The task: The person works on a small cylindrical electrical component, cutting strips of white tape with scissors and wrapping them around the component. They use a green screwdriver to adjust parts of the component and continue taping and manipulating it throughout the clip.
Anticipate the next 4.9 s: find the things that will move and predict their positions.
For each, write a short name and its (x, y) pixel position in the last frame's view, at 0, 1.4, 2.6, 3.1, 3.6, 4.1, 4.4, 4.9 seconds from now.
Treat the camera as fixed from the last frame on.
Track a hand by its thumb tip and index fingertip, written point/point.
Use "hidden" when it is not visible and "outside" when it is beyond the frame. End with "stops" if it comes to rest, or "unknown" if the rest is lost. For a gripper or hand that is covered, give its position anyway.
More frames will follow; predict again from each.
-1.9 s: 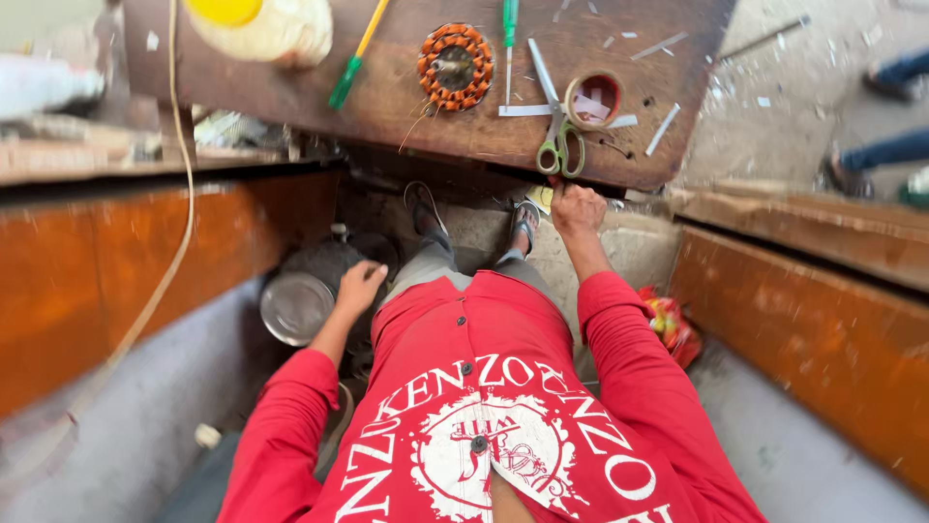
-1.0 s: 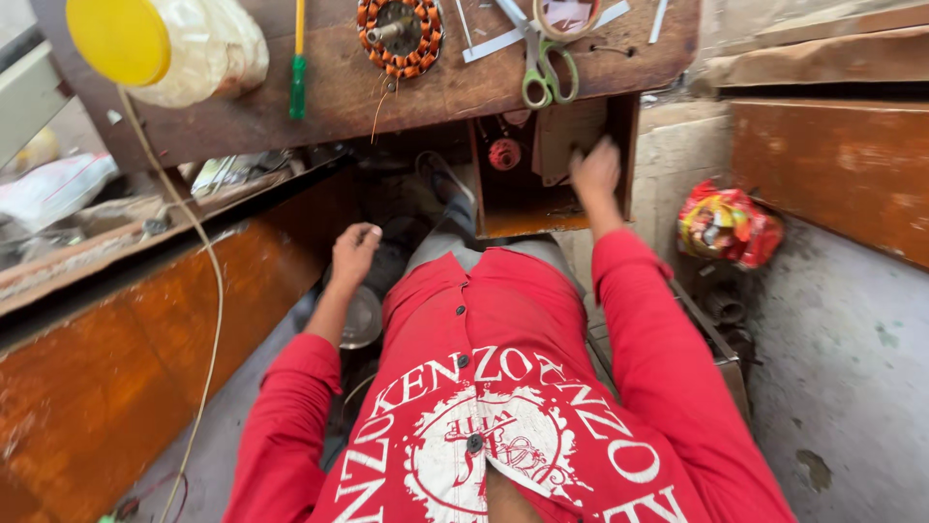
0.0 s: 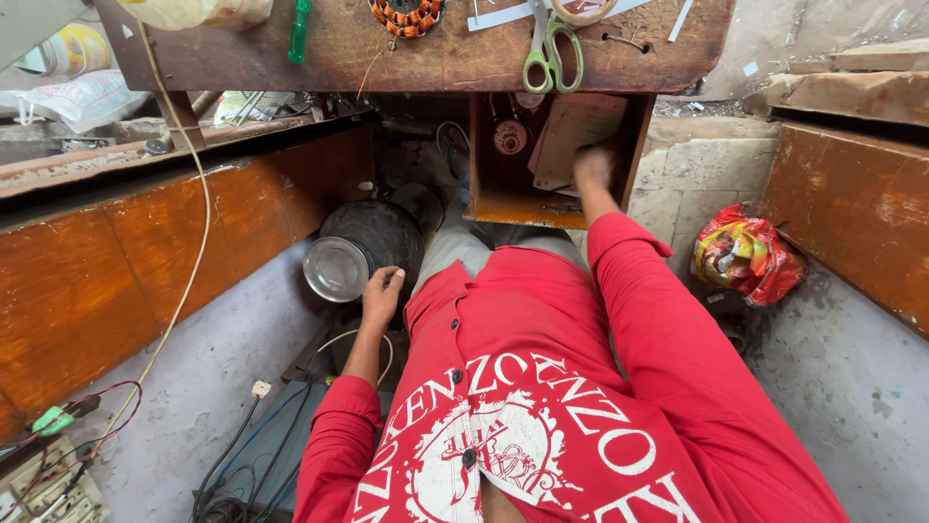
green-handled scissors: (547, 29) (547, 29) (474, 200) (449, 203) (472, 205) (512, 217) (513, 217) (497, 219)
thin white wire sleeve: hidden (482, 173) (500, 136) (497, 151) (521, 146) (518, 163) (516, 158) (507, 170)
left hand: (401, 270)/(398, 267) (482, 160)/(492, 157) (471, 125)/(477, 115) (475, 143)/(485, 132) (489, 139)/(497, 134) (485, 152)/(488, 154) (486, 167)/(490, 169) (478, 177)/(481, 177)
right hand: (581, 134)/(595, 124) (524, 186)/(524, 181) (455, 222)/(472, 190) (442, 219)/(441, 188) (469, 226)/(462, 196) (476, 241)/(517, 220) (479, 241)/(517, 223) (473, 249)/(497, 213)

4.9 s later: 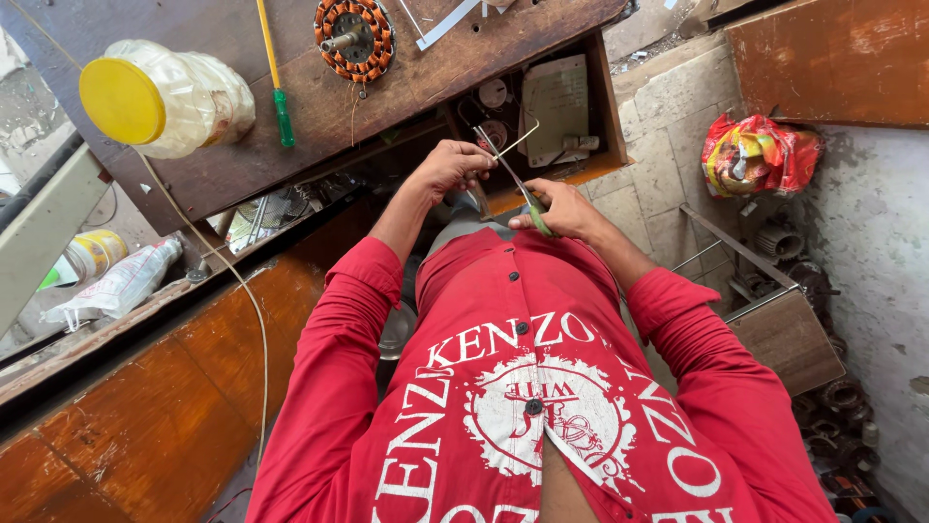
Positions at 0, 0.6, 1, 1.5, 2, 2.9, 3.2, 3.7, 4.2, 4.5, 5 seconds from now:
green-handled scissors: (523, 189) (515, 180) (518, 180) (521, 183) (537, 195) (527, 178) (519, 182) (519, 179) (524, 186) (521, 170) (518, 180)
thin white wire sleeve: (512, 144) (518, 142) (522, 141) (517, 134) (500, 101) (507, 126) (510, 135) (502, 139) (491, 128) (490, 129) (498, 129)
left hand: (489, 162)/(491, 163) (488, 158)/(494, 158) (493, 159)/(498, 159) (497, 158)/(501, 155) (479, 121)/(482, 120) (490, 146)/(494, 148) (490, 151)/(492, 155) (489, 149)/(489, 150) (467, 127)/(471, 128) (474, 138)/(479, 140) (483, 147)/(487, 148)
right hand: (512, 226)/(521, 188) (505, 229)/(515, 178) (502, 230)/(514, 174) (507, 233)/(520, 177) (529, 227)/(528, 197) (511, 220)/(532, 184) (510, 207)/(513, 181) (509, 213)/(512, 177) (520, 204)/(513, 199) (503, 214)/(527, 177) (505, 208)/(514, 185)

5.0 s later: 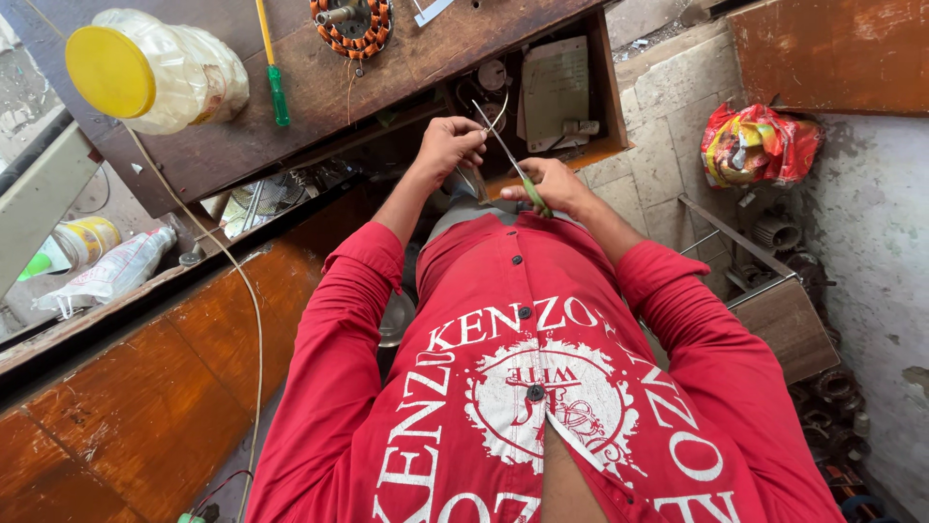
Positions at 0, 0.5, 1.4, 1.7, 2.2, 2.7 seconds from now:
green-handled scissors: (518, 169) (539, 135) outside stops
thin white wire sleeve: (498, 116) (507, 158) hidden hidden hidden hidden
left hand: (483, 134)/(487, 136) (488, 129)/(493, 128) (379, 106)/(365, 80) (419, 128)/(405, 99) (339, 93)/(311, 83) (372, 70)/(392, 87)
right hand: (505, 197)/(514, 173) (520, 158)/(529, 108) (395, 95)/(387, 95) (437, 84)/(437, 84) outside/(455, 11) outside

